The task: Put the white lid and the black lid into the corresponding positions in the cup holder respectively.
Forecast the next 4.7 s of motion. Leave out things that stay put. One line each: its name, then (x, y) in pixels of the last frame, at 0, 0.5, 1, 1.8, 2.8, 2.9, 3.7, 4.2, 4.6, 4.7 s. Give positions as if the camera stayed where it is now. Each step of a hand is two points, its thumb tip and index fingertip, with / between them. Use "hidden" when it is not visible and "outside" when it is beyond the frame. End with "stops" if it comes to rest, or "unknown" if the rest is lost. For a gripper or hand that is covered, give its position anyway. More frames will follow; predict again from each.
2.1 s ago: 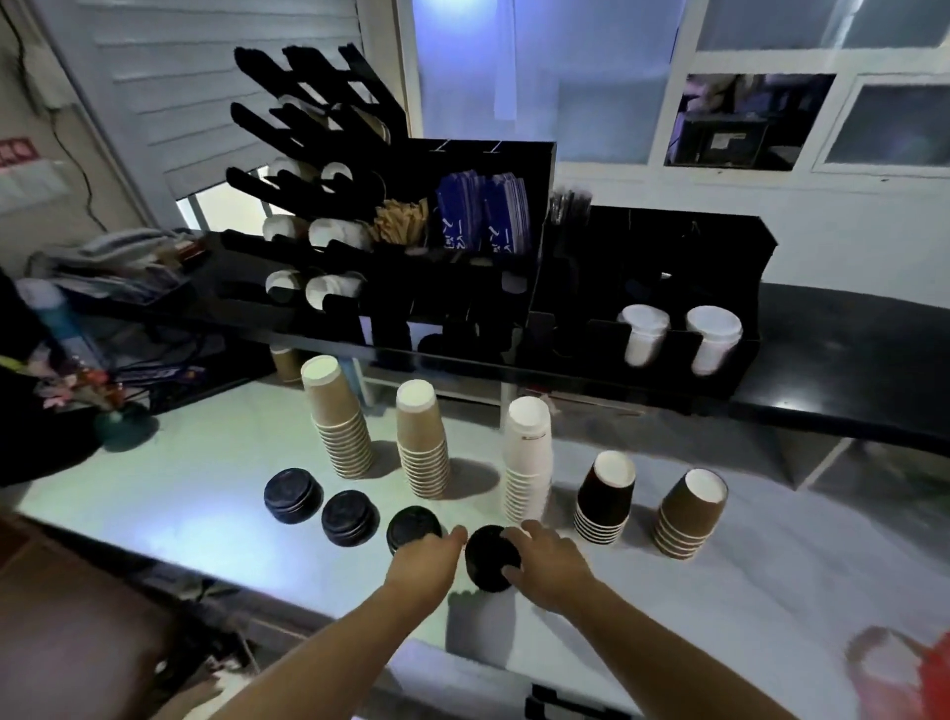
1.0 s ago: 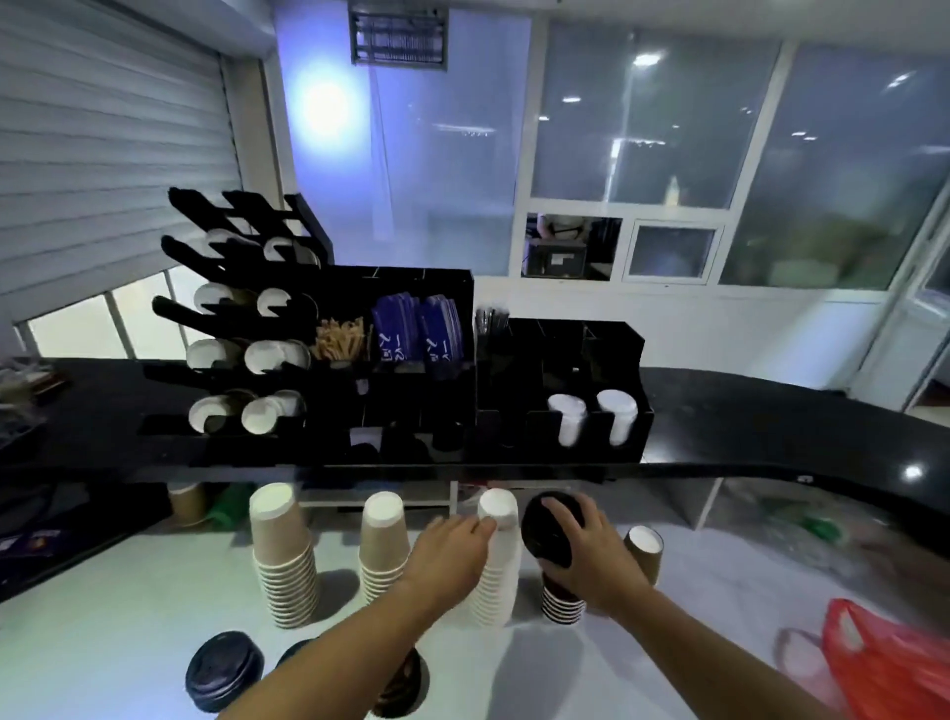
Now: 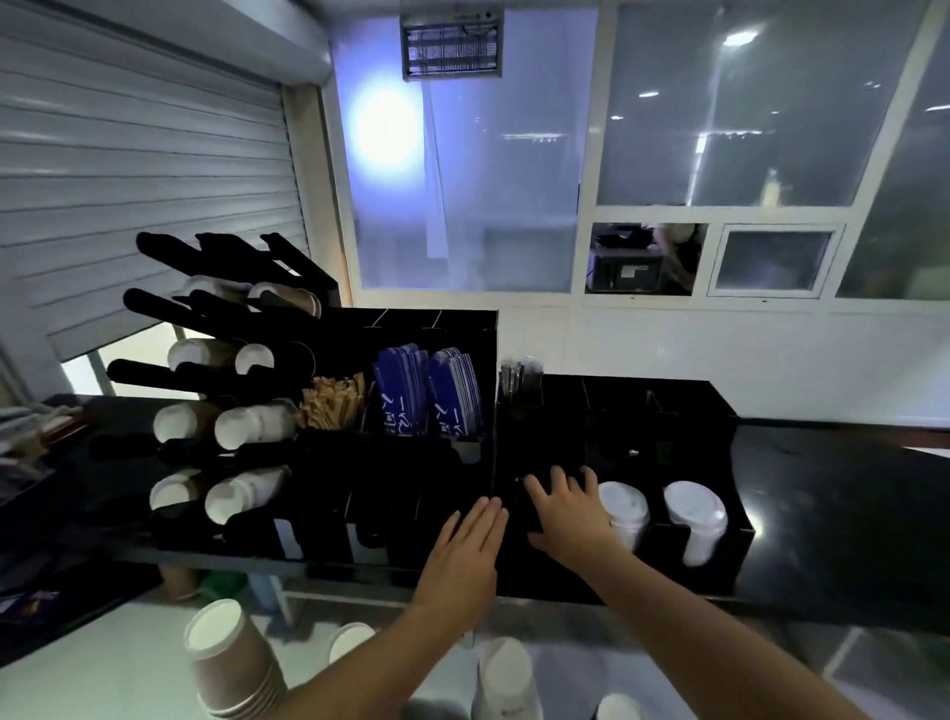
stack of black lids: outside outside outside outside outside (337, 716) (443, 485) hidden hidden hidden
left hand: (483, 567)/(497, 506) (482, 589)/(496, 524) (484, 553)/(496, 513) outside outside outside (382, 568)/(389, 506) (384, 564)/(388, 506) (378, 557)/(390, 508) (361, 570)/(379, 525)
right hand: (533, 536)/(531, 476) (533, 536)/(535, 501) (530, 532)/(533, 523) outside outside outside/(325, 683) (435, 524)/(437, 459) (443, 544)/(454, 498) (437, 543)/(444, 498) (417, 550)/(428, 517)

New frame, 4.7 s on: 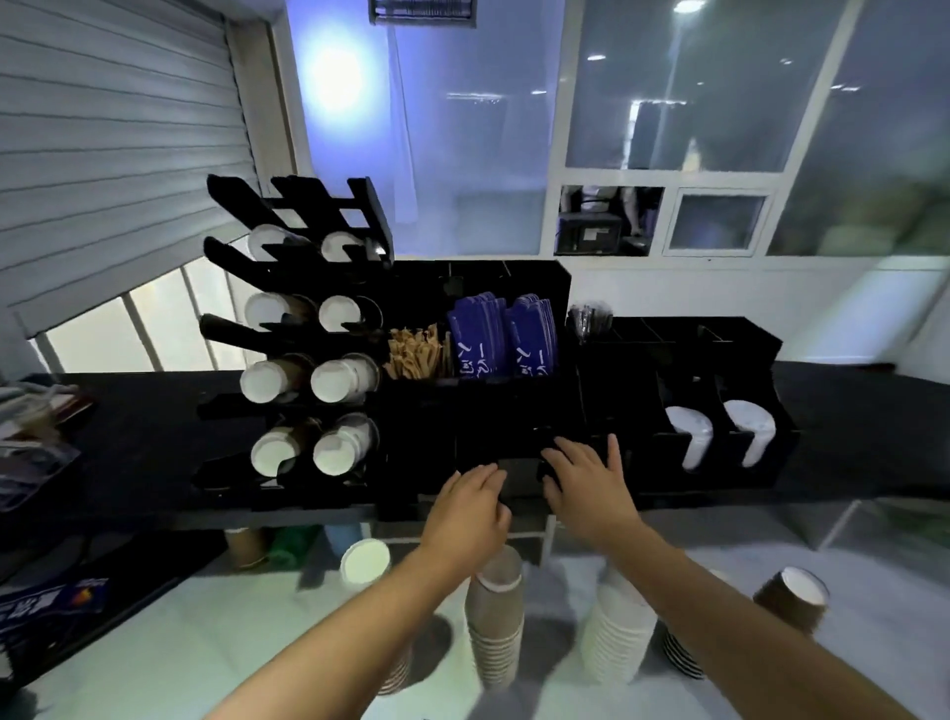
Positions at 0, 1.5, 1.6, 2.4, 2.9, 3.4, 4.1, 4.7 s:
stack of black lids: hidden (436, 717) (444, 658) (484, 418) hidden hidden hidden hidden
left hand: (503, 498)/(504, 459) outside/(412, 701) (396, 709)/(421, 639) (446, 518)/(451, 457) (453, 507)/(455, 452) (445, 511)/(450, 472) outside/(318, 712) outside
right hand: (545, 477)/(544, 448) outside/(446, 673) (452, 703)/(459, 612) (479, 456)/(485, 408) (475, 454)/(480, 438) (477, 468)/(474, 463) outside outside

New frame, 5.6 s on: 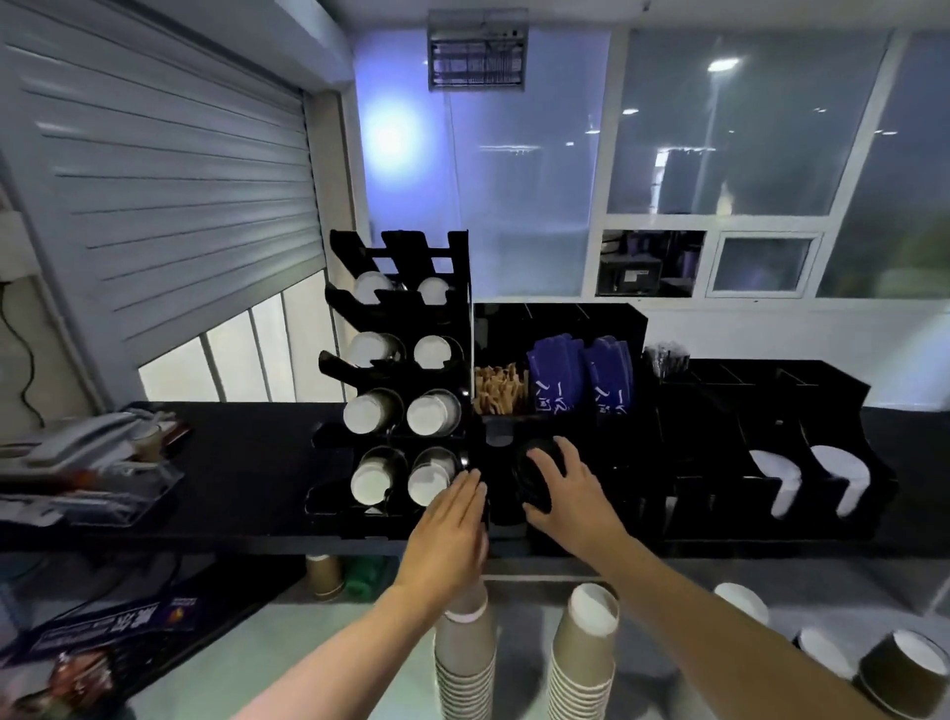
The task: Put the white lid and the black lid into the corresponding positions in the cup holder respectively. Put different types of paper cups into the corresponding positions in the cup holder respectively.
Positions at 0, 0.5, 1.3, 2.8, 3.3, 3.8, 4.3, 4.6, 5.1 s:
short stack of brown paper cups: (902, 675) (902, 675) (902, 675) (830, 682) (836, 577) (630, 446) (467, 314) (435, 237) (436, 260)
left hand: (481, 536)/(481, 491) (468, 530)/(477, 490) (480, 535)/(484, 497) (860, 702)/(841, 647) (892, 624)/(845, 565) (717, 487)/(676, 426) (513, 335)/(484, 269) (406, 281)/(406, 257) (390, 318)/(399, 283)
right hand: (526, 507)/(532, 451) (501, 515)/(500, 466) (525, 509)/(525, 502) (908, 680)/(880, 628) (928, 569)/(898, 517) (681, 443)/(682, 367) (474, 304)/(487, 229) (426, 237)/(455, 156) (414, 257)/(439, 197)

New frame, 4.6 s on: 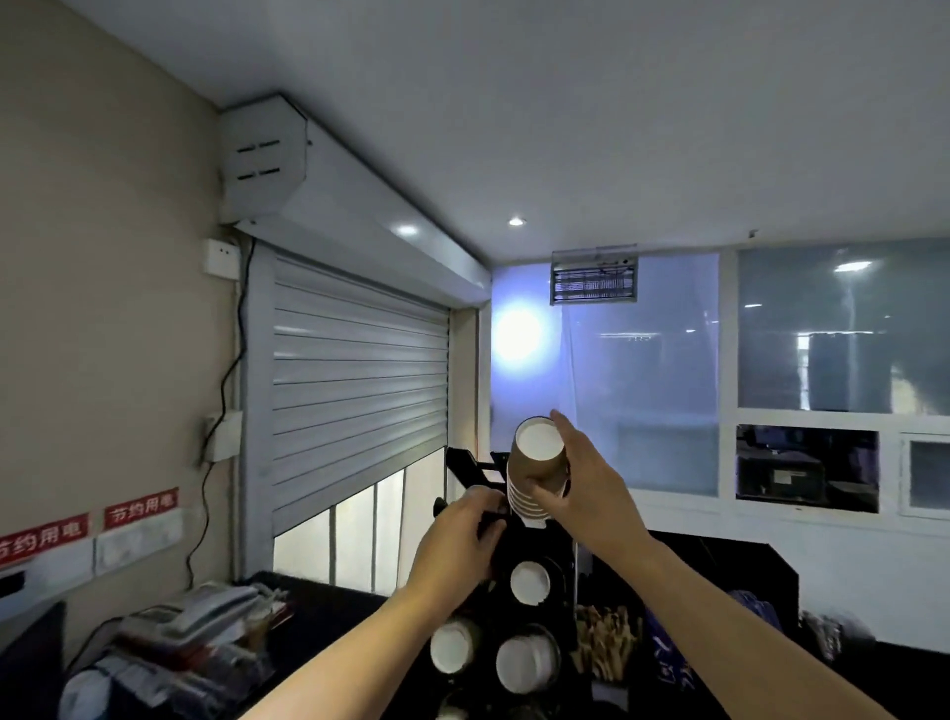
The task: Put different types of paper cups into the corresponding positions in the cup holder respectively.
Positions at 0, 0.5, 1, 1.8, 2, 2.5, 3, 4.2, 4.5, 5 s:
short stack of brown paper cups: (536, 468) (530, 477) (531, 476) (533, 494) (535, 494) (540, 496) (530, 494) stops
left hand: (502, 520)/(504, 494) (487, 543)/(500, 504) (490, 562)/(499, 520) (490, 543)/(501, 513) (491, 547)/(500, 509) (498, 553)/(498, 504) (656, 667)/(649, 610) outside outside outside
right hand: (522, 483)/(552, 412) (514, 487)/(541, 433) (512, 489)/(535, 435) (514, 505)/(528, 465) (519, 508)/(534, 467) (535, 514)/(552, 475) (696, 631)/(687, 594) outside outside outside

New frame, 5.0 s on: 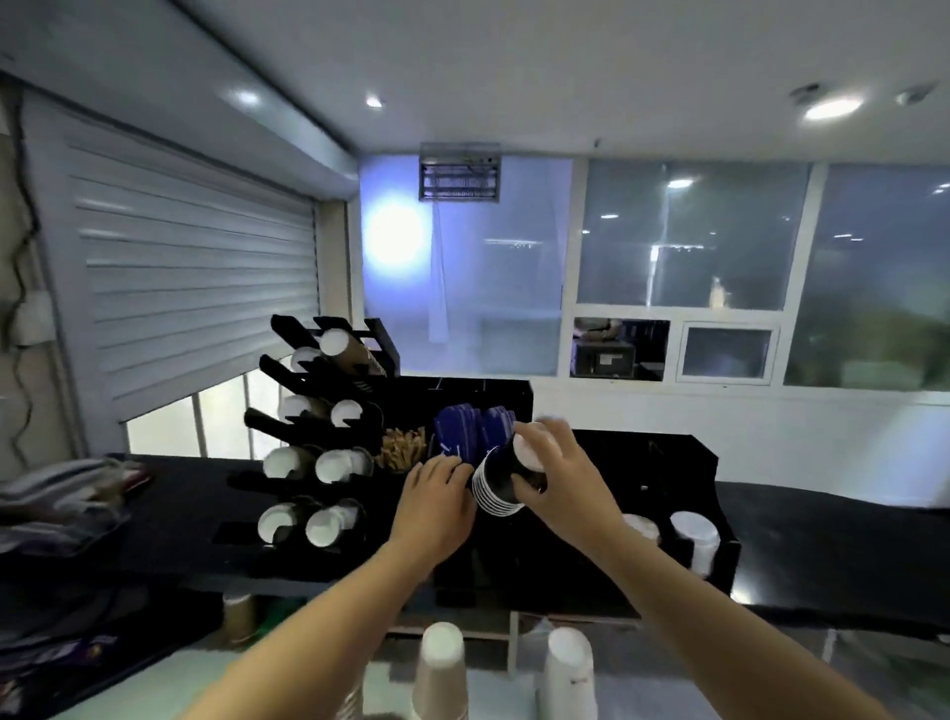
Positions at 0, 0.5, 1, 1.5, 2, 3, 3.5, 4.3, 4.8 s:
short stack of black paper cups: (508, 474) (326, 378) (317, 381) (334, 402) stops
left hand: (469, 495)/(469, 470) (300, 434)/(304, 403) (294, 444)/(304, 415) (296, 447)/(305, 417) (295, 445)/(306, 414) (300, 440)/(308, 413) stops
right hand: (513, 483)/(516, 427) (333, 389)/(332, 344) (318, 387)/(318, 348) (333, 415)/(322, 388) (325, 414)/(333, 379) (359, 429)/(364, 406) (313, 348)/(322, 317) (321, 344)/(335, 317) (319, 358)/(326, 322)

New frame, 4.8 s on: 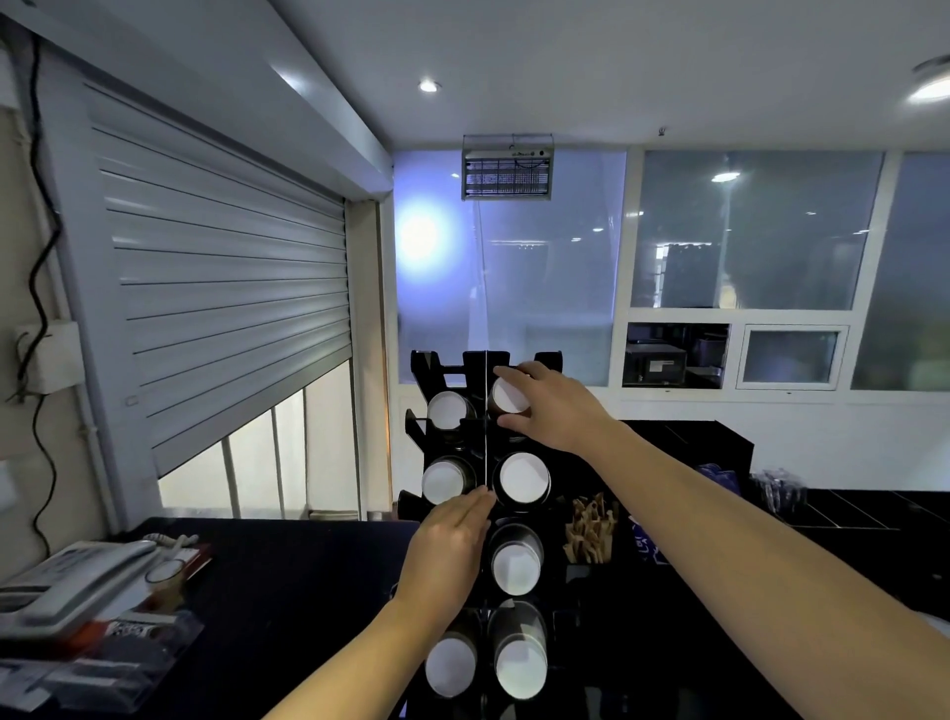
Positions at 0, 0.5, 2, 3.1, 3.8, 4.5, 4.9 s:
left hand: (484, 537)/(492, 500) (479, 543)/(491, 500) outside outside outside outside outside
right hand: (500, 417)/(500, 363) (511, 496)/(499, 459) outside outside outside outside outside

